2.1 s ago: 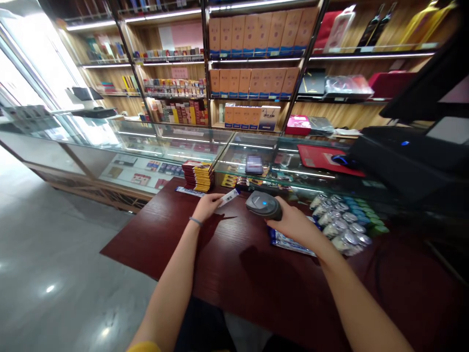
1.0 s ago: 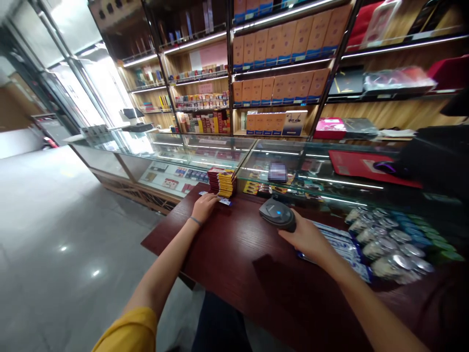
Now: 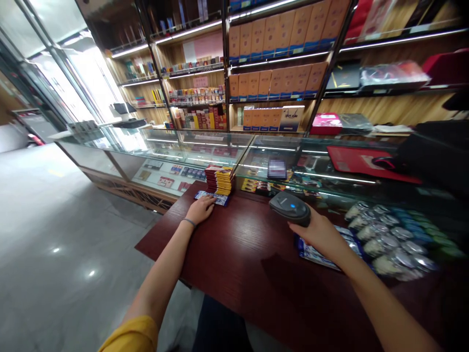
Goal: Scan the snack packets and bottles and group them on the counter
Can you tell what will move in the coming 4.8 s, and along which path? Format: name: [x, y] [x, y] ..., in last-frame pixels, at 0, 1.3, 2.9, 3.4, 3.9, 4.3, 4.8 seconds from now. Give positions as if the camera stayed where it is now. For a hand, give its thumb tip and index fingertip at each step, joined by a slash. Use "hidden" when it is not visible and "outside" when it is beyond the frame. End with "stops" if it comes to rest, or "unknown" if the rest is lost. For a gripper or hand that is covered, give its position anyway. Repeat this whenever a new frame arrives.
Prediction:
dark gray barcode scanner: [290, 207] [451, 227] [278, 222] [282, 218] [282, 216] [282, 215] [299, 206]
blue and white snack packet: hidden [375, 270] hidden [241, 198] [215, 203] stops
left hand: [213, 205]/[218, 199] [342, 264]/[345, 257] unknown
right hand: [290, 223]/[288, 207] [446, 252]/[458, 254] [283, 238]/[278, 221] [286, 233]/[281, 215] [285, 231]/[280, 216] [285, 230]/[281, 214] [299, 222]/[296, 206]

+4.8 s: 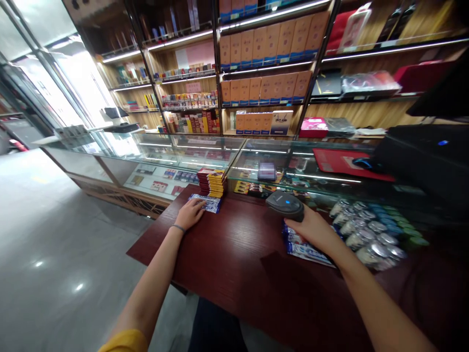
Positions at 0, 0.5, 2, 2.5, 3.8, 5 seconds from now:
dark gray barcode scanner: [285, 205] [335, 199] [343, 194] [280, 213] [269, 212] [276, 207]
blue and white snack packet: hidden hidden [256, 209] [248, 206] [207, 209] [204, 211]
left hand: [204, 210]/[208, 203] [254, 219]/[258, 209] [262, 209]/[260, 203] [250, 208]/[250, 201] [204, 210]/[208, 209] [204, 217]/[208, 210]
right hand: [286, 220]/[283, 205] [334, 217]/[336, 214] [334, 211]/[340, 209] [285, 228]/[283, 213] [270, 227]/[268, 211] [277, 222]/[276, 207]

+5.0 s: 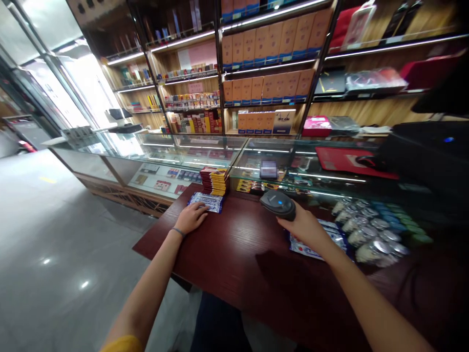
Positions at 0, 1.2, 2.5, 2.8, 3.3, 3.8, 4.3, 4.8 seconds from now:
dark gray barcode scanner: [278, 204] [411, 207] [335, 196] [324, 196] [294, 204] [279, 211] stops
blue and white snack packet: hidden [324, 239] [252, 203] [248, 202] [248, 203] [248, 203] [243, 191] [207, 207]
left hand: [207, 214]/[211, 208] [326, 250]/[328, 244] [261, 202]/[260, 197] [254, 199]/[254, 197] [252, 202]/[251, 197] [250, 204]/[251, 199] [244, 194]/[244, 190] [205, 208]/[209, 204]
right hand: [279, 219]/[278, 204] [405, 229]/[426, 234] [330, 212]/[338, 214] [321, 211]/[327, 211] [295, 218]/[296, 204] [281, 225]/[279, 211] stops

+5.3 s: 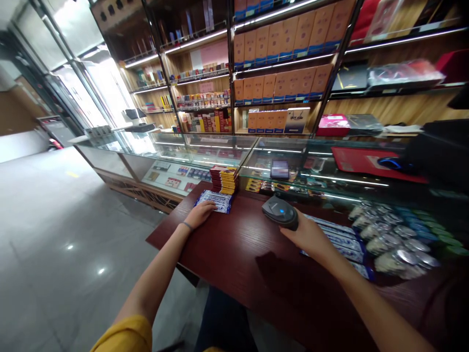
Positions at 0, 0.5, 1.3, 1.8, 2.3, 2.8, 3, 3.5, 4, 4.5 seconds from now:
dark gray barcode scanner: [280, 212] [280, 210] [402, 207] [432, 205] [390, 196] [307, 203] [288, 212] [287, 212] [287, 210] [268, 216]
blue and white snack packet: hidden hidden [343, 227] [341, 228] [289, 203] [256, 207] [253, 208] [253, 207] [245, 196] [215, 213]
left hand: [212, 210]/[218, 209] [220, 211]/[225, 204] [335, 234]/[344, 226] [334, 231]/[348, 229] [290, 196]/[290, 191] [262, 210]/[263, 202] [260, 210]/[261, 205] [259, 209]/[260, 202] [243, 201]/[249, 193] [207, 214]/[216, 210]
right hand: [281, 227]/[279, 211] [283, 224]/[281, 206] [397, 226]/[407, 229] [421, 224]/[447, 233] [381, 215]/[395, 219] [306, 218]/[306, 203] [292, 227]/[291, 210] [291, 227]/[287, 210] [290, 226]/[286, 208] [271, 232]/[269, 213]

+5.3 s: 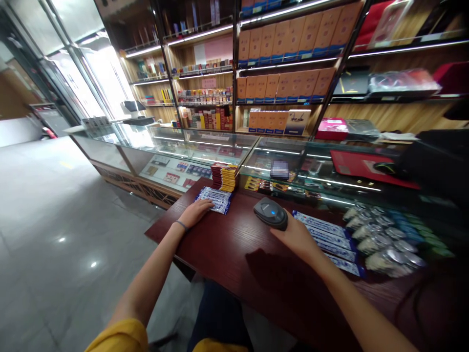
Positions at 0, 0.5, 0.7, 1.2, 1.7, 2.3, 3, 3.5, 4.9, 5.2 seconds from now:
dark gray barcode scanner: [270, 213] [310, 200] [339, 198] [426, 210] [432, 208] [338, 201] [303, 205] [298, 203] [290, 206] [299, 203]
blue and white snack packet: [339, 224] [339, 224] [339, 224] [339, 224] [354, 229] [275, 205] [268, 201] [267, 186] [221, 192] hidden
left hand: [209, 210]/[215, 206] [247, 207]/[253, 201] [273, 212]/[282, 206] [330, 239]/[337, 233] [331, 233]/[331, 233] [271, 201]/[274, 202] [263, 198]/[267, 199] [260, 194]/[261, 187] [215, 194]/[222, 190] [230, 199]/[233, 192]
right hand: [272, 227]/[270, 209] [309, 215]/[307, 203] [337, 216]/[341, 216] [410, 228]/[446, 248] [415, 227]/[449, 245] [334, 216]/[333, 204] [304, 221]/[305, 208] [298, 218]/[299, 203] [290, 220]/[290, 206] [299, 218]/[299, 203]

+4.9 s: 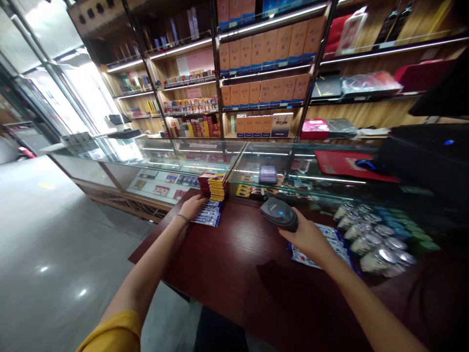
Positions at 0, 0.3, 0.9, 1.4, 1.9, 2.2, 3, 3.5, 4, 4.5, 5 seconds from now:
dark gray barcode scanner: [279, 213] [288, 210] [356, 212] [388, 210] [381, 205] [343, 203] [283, 214] [279, 212] [263, 222] [259, 225] [272, 214]
blue and white snack packet: [317, 228] [317, 228] [317, 228] [331, 231] [315, 215] [270, 214] [251, 210] [237, 200] [210, 205] [209, 204] [214, 205]
left hand: [205, 206]/[211, 201] [220, 210]/[223, 202] [294, 235]/[298, 223] [317, 233]/[321, 230] [300, 219]/[305, 214] [268, 210]/[269, 210] [249, 206]/[252, 208] [239, 200]/[239, 195] [204, 209]/[210, 206] [203, 208]/[208, 206] [213, 212]/[217, 206]
right hand: [280, 228]/[280, 213] [289, 226]/[288, 209] [356, 231]/[348, 219] [386, 230]/[380, 219] [379, 225]/[375, 213] [340, 219]/[338, 208] [287, 230]/[286, 216] [282, 228]/[281, 213] [266, 237]/[265, 221] [263, 240]/[262, 225] [275, 230]/[273, 213]

